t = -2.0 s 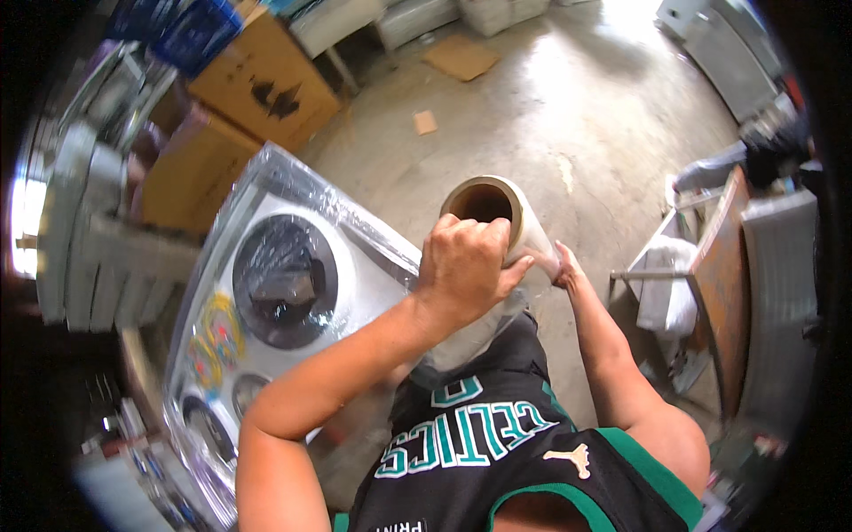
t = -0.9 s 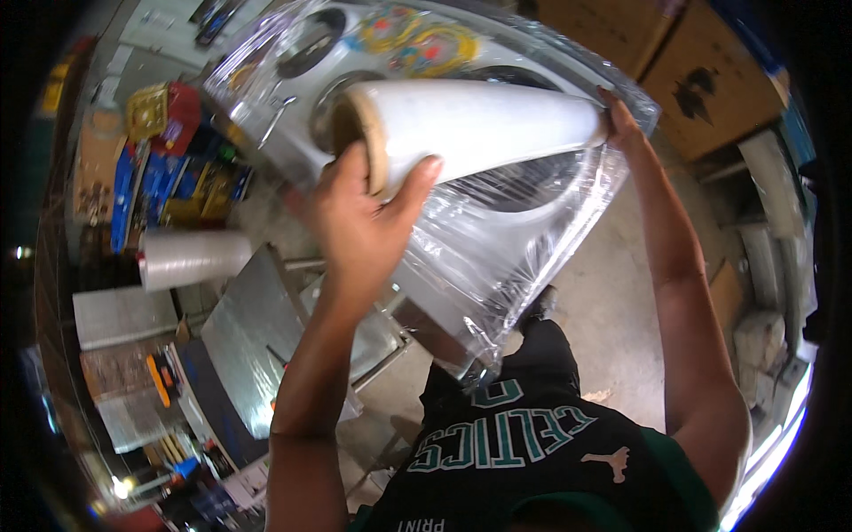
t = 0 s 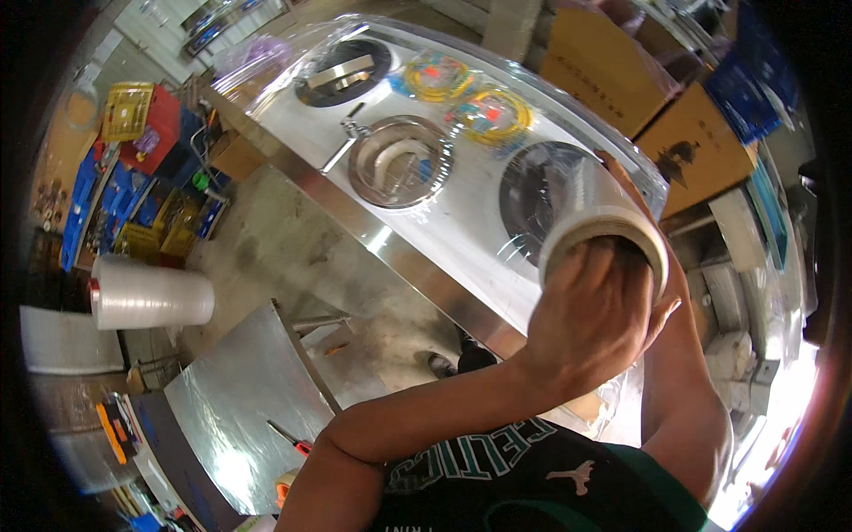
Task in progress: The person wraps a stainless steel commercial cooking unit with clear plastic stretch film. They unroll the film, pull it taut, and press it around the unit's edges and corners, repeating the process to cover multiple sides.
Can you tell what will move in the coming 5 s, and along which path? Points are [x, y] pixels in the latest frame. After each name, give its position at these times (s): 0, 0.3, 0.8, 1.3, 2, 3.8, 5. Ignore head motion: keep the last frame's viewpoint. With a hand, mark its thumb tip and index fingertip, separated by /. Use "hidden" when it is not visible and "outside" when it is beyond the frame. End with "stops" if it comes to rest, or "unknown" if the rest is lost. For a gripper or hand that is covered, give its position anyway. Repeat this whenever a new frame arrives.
roll of clear stretch film: [596, 217] [506, 151] [287, 75] [252, 71] [221, 48] [241, 111] hidden
left hand: [664, 306]/[628, 269] [551, 184]/[459, 126] [199, 87]/[194, 91] [174, 69]/[180, 80] [173, 61]/[174, 54] [229, 108]/[240, 124] unknown
right hand: [602, 169]/[591, 179] [544, 101]/[538, 115] [397, 8]/[403, 24] [339, 19]/[345, 32] [298, 1]/[303, 12] [270, 69]/[283, 63] [292, 88]/[300, 89]

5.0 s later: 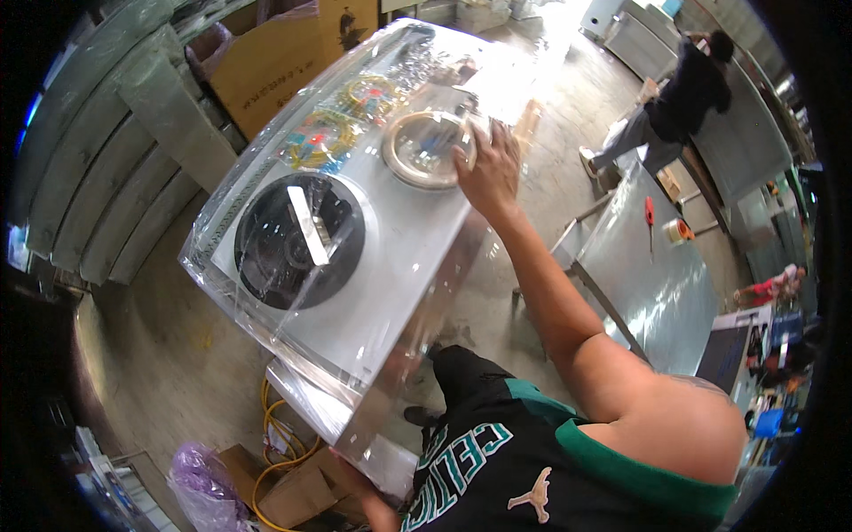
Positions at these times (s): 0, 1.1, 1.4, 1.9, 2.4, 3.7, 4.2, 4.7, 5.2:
roll of clear stretch film: hidden [349, 426] [344, 427] [355, 423] [360, 429] [361, 423] [336, 427] [309, 418] [272, 422]
right hand: [442, 159]/[461, 130] [451, 408]/[446, 401] [418, 485]/[432, 463] [396, 475]/[401, 466] [404, 469]/[403, 472] [417, 473]/[419, 469] [407, 461]/[398, 455] [366, 452]/[369, 448] [343, 471]/[359, 469]

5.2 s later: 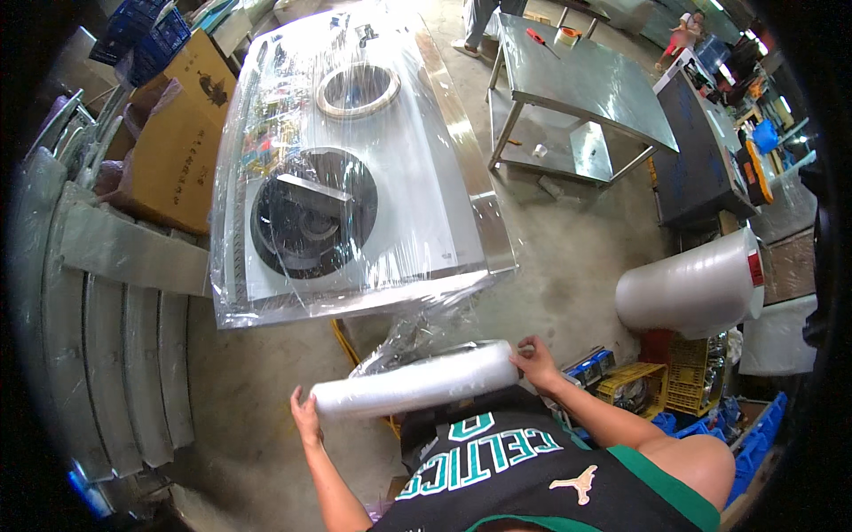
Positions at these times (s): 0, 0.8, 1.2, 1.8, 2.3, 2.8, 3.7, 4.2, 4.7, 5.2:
roll of clear stretch film: [415, 382] [334, 312] [327, 235] [317, 151] [328, 119] [312, 125] stops
left hand: [313, 396]/[302, 387] [227, 318]/[227, 317] [230, 242]/[235, 247] [223, 162]/[235, 173] [252, 135]/[247, 140] [448, 240]/[443, 197] [467, 211]/[464, 207] [346, 335]/[336, 321] [249, 381]/[247, 377] [175, 376]/[179, 378]
right hand: [508, 358]/[516, 347] [432, 280]/[434, 259] [398, 177]/[403, 171] [378, 68]/[385, 76] [316, 231]/[324, 213] [528, 295]/[523, 277] [504, 275]/[497, 262] [389, 318]/[382, 313] [419, 294]/[405, 272] [327, 306]/[347, 319]

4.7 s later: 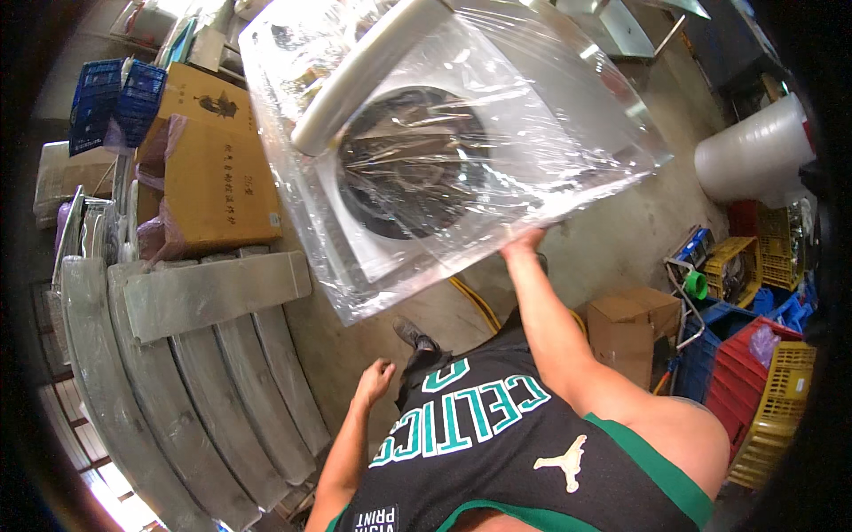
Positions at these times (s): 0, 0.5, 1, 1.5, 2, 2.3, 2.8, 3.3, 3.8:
roll of clear stretch film: [366, 69] [366, 69] [366, 69] [366, 69] [366, 69] [366, 80] [360, 76] [320, 39] outside
left hand: [393, 366]/[388, 363] [302, 391]/[307, 392] [278, 317]/[280, 314] [232, 232]/[235, 238] [239, 67]/[244, 65] outside outside/[459, 4] outside outside
right hand: [549, 210]/[526, 192] [458, 255]/[479, 261] [446, 267]/[469, 285] [401, 152]/[421, 165] [341, 173]/[347, 185] [331, 166]/[347, 161] [311, 167]/[325, 156] [262, 132]/[286, 136] [268, 60]/[289, 64]

